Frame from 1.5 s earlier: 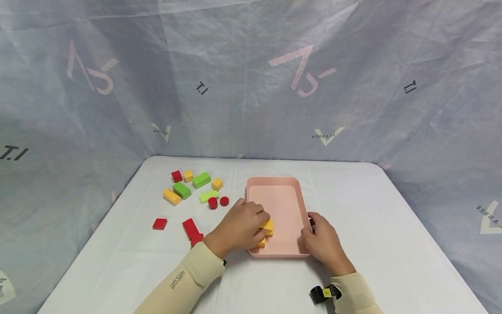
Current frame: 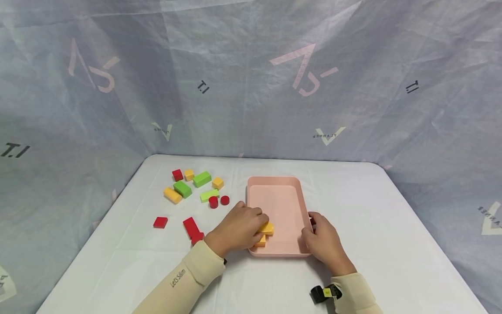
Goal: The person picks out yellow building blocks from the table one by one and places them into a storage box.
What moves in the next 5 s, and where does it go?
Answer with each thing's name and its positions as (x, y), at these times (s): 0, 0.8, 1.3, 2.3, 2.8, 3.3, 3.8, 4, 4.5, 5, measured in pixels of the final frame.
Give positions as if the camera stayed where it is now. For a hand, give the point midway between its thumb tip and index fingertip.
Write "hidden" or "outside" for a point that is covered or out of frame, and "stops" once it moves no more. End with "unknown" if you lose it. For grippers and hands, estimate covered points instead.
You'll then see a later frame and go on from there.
left hand: (261, 230) (253, 213) (235, 200) (203, 179) (199, 178) (195, 176) (193, 174) stops

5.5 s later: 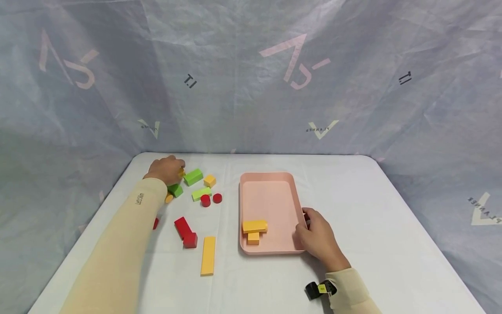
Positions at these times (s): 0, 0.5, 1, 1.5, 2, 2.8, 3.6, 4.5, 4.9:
small yellow cube: (182, 173) (182, 173) (183, 172) (183, 168) (190, 165) (206, 166) (219, 171) (237, 179) (243, 185)
left hand: (181, 174) (182, 173) (183, 172) (184, 168) (190, 166) (206, 169) (218, 172) (239, 180) (244, 185)

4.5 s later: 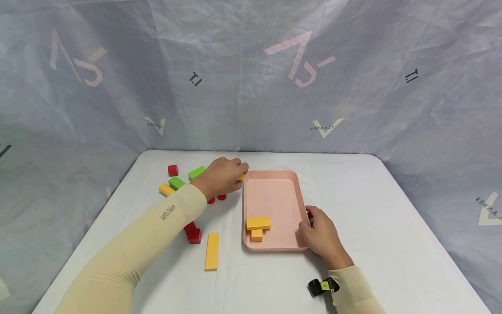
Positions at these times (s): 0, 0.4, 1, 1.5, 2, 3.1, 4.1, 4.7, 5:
small yellow cube: (241, 177) (247, 182) (253, 188) (256, 192) (259, 198) hidden hidden (260, 210) (260, 209)
left hand: (243, 178) (248, 183) (254, 189) (258, 192) (261, 198) (262, 208) stops

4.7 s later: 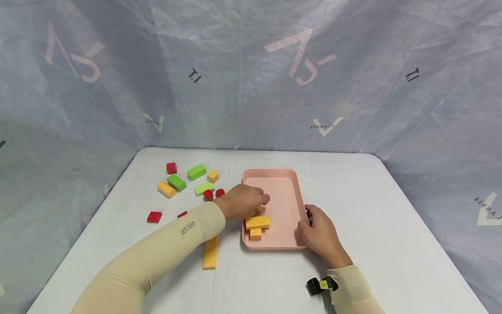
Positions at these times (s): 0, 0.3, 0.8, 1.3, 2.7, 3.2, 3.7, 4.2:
small yellow cube: (213, 176) (213, 176) (213, 176) (213, 176) (213, 176) (215, 177) (217, 176) (224, 173)
left hand: (261, 207) (262, 206) (254, 191) (241, 182) (214, 178) (217, 178) (217, 177) (225, 173)

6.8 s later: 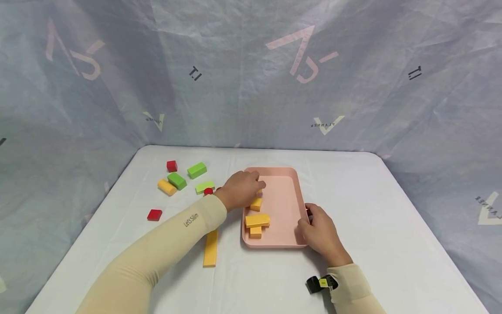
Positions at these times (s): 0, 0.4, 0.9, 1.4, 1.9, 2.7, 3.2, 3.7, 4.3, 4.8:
left hand: (261, 192) (261, 193) (260, 194) (261, 195) (258, 191) (240, 198) (233, 221) (223, 250) (217, 257) (225, 252)

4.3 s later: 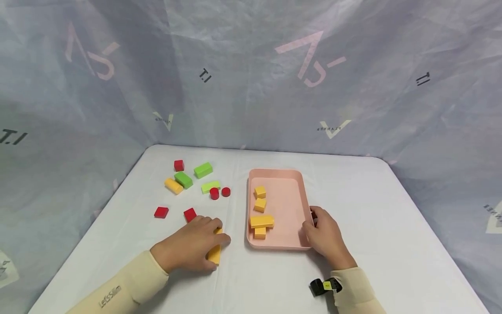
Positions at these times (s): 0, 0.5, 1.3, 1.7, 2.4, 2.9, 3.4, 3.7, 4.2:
long flat yellow plank: (215, 249) (221, 243) (252, 230) (259, 226) (267, 221) (269, 220) (271, 218) (269, 216) (268, 214)
left hand: (221, 256) (230, 251) (259, 231) (265, 228) (272, 221) (273, 219) (277, 219) (274, 217) (262, 214)

